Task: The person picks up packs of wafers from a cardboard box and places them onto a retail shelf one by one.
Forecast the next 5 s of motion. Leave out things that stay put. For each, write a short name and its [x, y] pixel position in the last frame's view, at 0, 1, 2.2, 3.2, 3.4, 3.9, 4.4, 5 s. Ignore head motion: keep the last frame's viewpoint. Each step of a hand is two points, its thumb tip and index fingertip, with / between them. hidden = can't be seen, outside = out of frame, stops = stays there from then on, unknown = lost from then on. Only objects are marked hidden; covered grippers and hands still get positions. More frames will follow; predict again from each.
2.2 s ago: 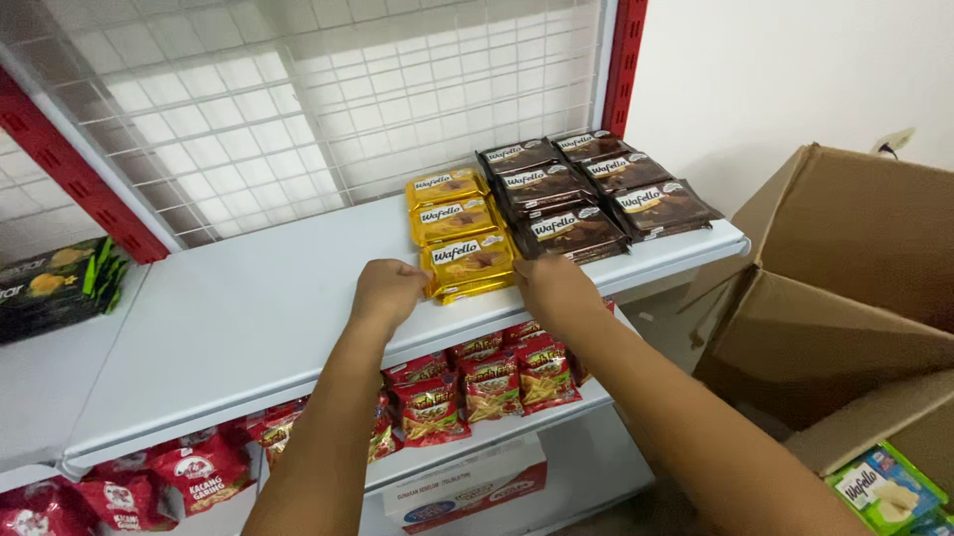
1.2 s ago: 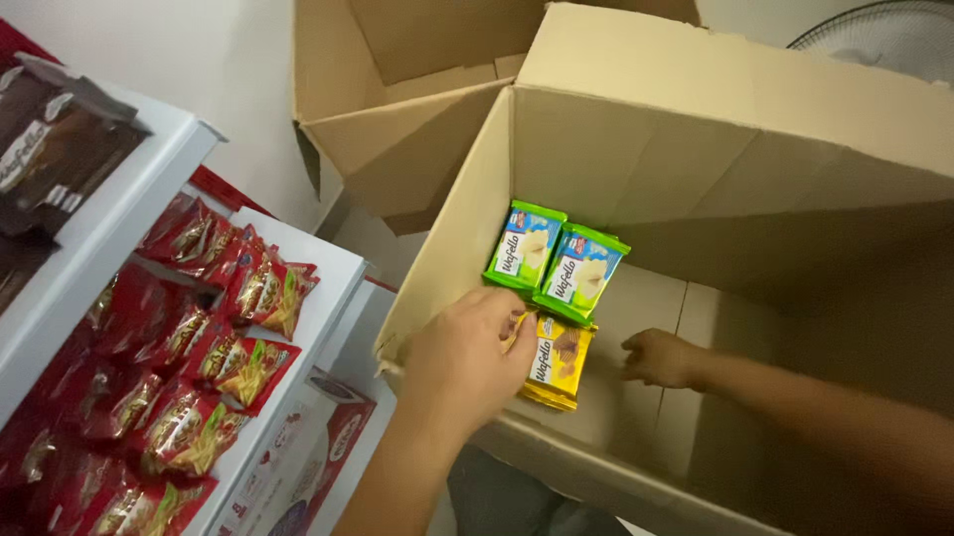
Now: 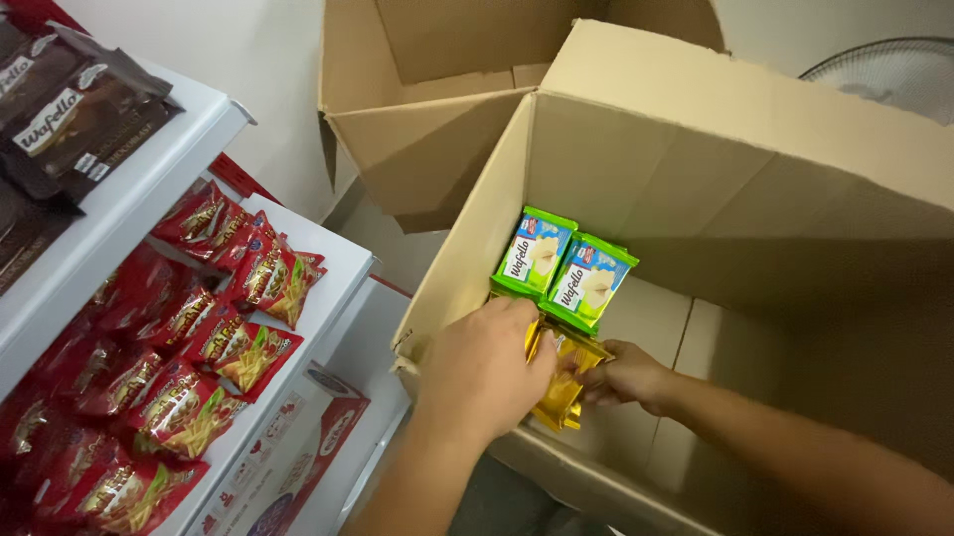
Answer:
yellow Wafello wafer pack: [566, 375] [633, 309] outside outside outside outside stops
left hand: [547, 333]/[524, 343] [556, 328]/[566, 316] outside outside outside outside [328, 494]/[319, 464] [504, 354]/[497, 359]
right hand: [578, 380]/[576, 363] [717, 333]/[693, 317] outside outside outside [83, 447]/[12, 424] [622, 378]/[625, 356] [520, 363]/[527, 349]

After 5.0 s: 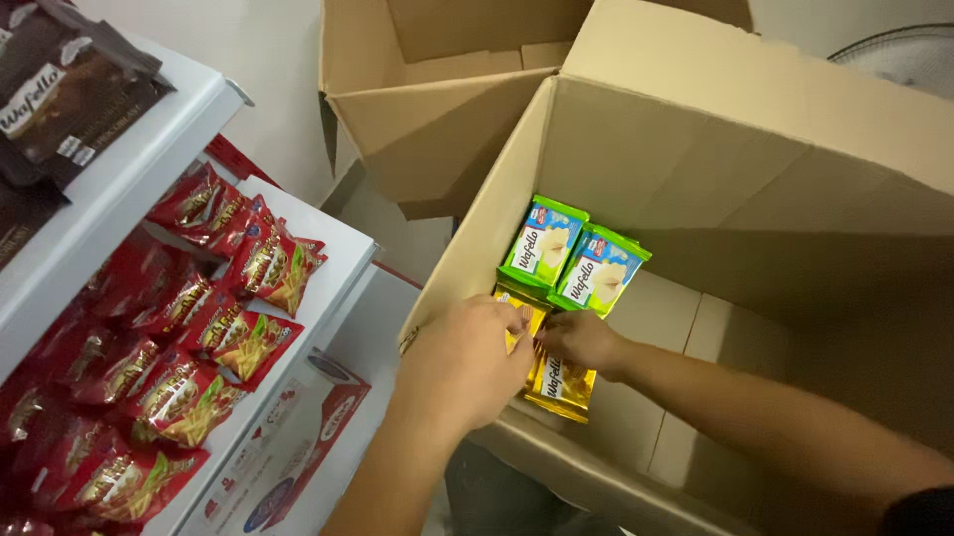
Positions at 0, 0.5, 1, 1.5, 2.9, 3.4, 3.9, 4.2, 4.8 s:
yellow Wafello wafer pack: [517, 322] [527, 327] [645, 286] [649, 300] [156, 405] outside outside outside outside
left hand: [525, 338]/[516, 343] [532, 342]/[519, 339] [595, 306]/[576, 287] [582, 315]/[590, 312] outside outside outside outside outside
right hand: [531, 347]/[538, 332] [521, 331]/[536, 329] [699, 327]/[695, 298] [760, 349]/[732, 318] [291, 387]/[275, 348] outside outside outside outside

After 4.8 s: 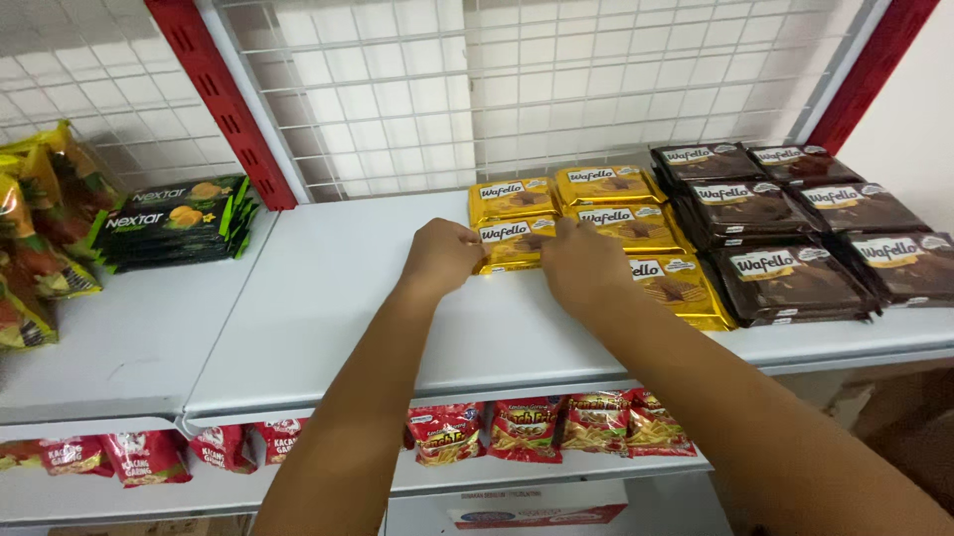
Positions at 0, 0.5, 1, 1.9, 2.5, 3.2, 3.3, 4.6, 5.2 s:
yellow Wafello wafer pack: outside outside outside outside outside outside outside outside [520, 337]
left hand: [482, 254]/[477, 244] [658, 457]/[648, 430] outside outside outside outside outside [709, 530]/[713, 504] [457, 336]/[475, 320]
right hand: [567, 262]/[562, 266] outside outside outside outside outside outside outside [586, 383]/[581, 374]

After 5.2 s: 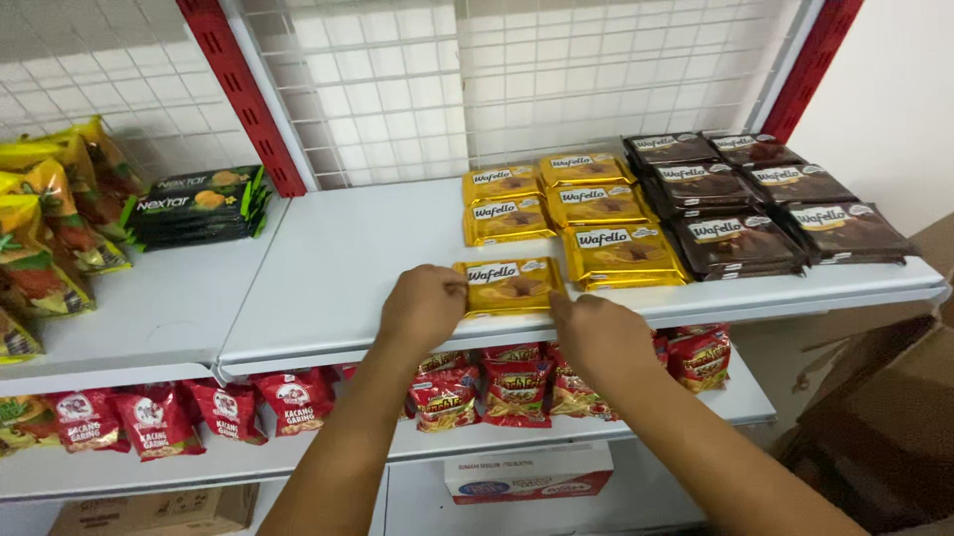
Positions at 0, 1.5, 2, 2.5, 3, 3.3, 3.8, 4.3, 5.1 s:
yellow Wafello wafer pack: outside outside outside outside outside outside outside outside [501, 207]
left hand: [455, 290]/[470, 280] [572, 329]/[571, 303] outside outside outside outside outside outside [454, 223]/[457, 210]
right hand: [564, 326]/[560, 321] [778, 473]/[741, 396] outside outside outside outside outside outside [552, 235]/[545, 222]

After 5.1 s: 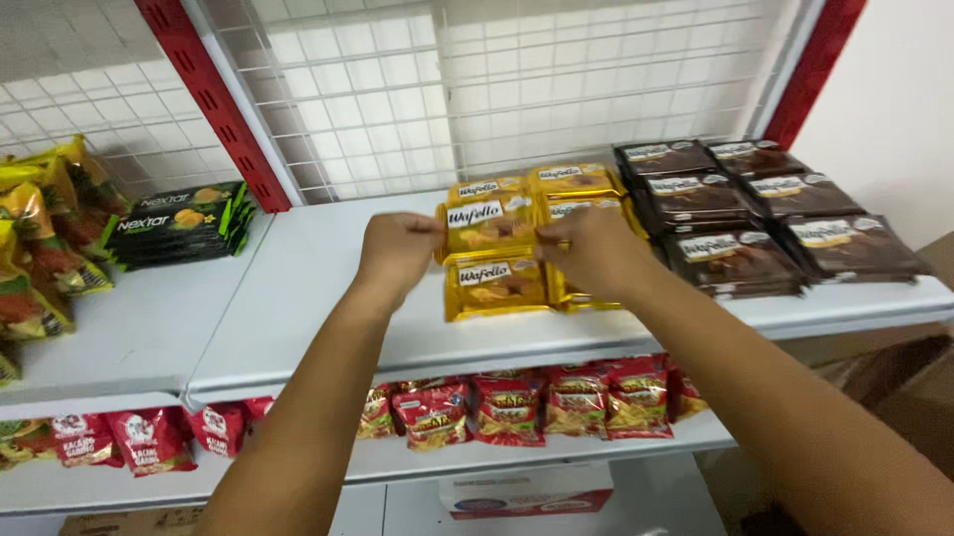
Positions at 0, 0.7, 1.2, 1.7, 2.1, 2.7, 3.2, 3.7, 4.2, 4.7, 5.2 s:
yellow Wafello wafer pack: [490, 222] [483, 188] [486, 195] stops
yellow Wafello wafer pack: outside outside outside outside outside outside outside outside outside outside [744, 422]
left hand: [441, 238]/[445, 225] [438, 197]/[444, 195] [453, 193]/[434, 186] outside outside outside outside outside outside outside [634, 416]/[638, 394]
right hand: [543, 251]/[536, 238] [521, 204]/[531, 203] [591, 215]/[580, 203] outside outside outside outside outside outside outside [855, 520]/[839, 440]

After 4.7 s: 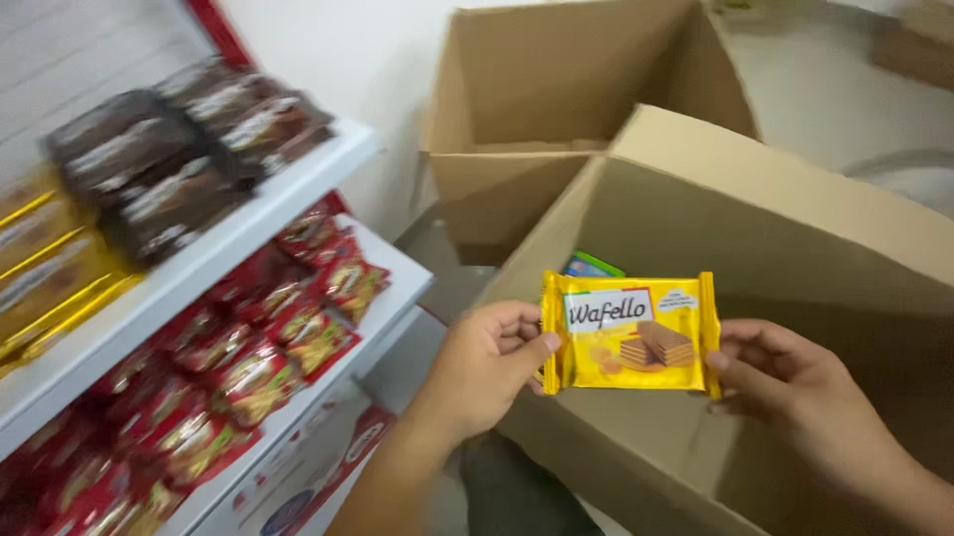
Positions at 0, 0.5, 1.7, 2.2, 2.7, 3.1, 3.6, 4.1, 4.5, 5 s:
yellow Wafello wafer pack: [629, 333] [98, 361] outside outside hidden hidden hidden hidden hidden hidden
yellow Wafello wafer pack: [554, 368] [554, 368] [554, 368] [554, 368] [554, 368] [554, 368] [544, 371] [603, 331] [665, 339] [596, 327]
left hand: [557, 338]/[563, 331] [29, 424]/[38, 398] outside [74, 435]/[74, 428] [581, 374]/[571, 376] [548, 333]/[535, 345] [555, 342]/[537, 355] [561, 303]/[540, 294] [607, 333]/[609, 321] [523, 328]/[525, 307]
right hand: [717, 363]/[702, 342] [237, 365]/[214, 311] outside [359, 334]/[340, 307] [688, 495]/[684, 469] [577, 381]/[581, 379] [551, 365]/[560, 378] [622, 336]/[628, 325] [700, 380]/[685, 347] [661, 368]/[665, 360]

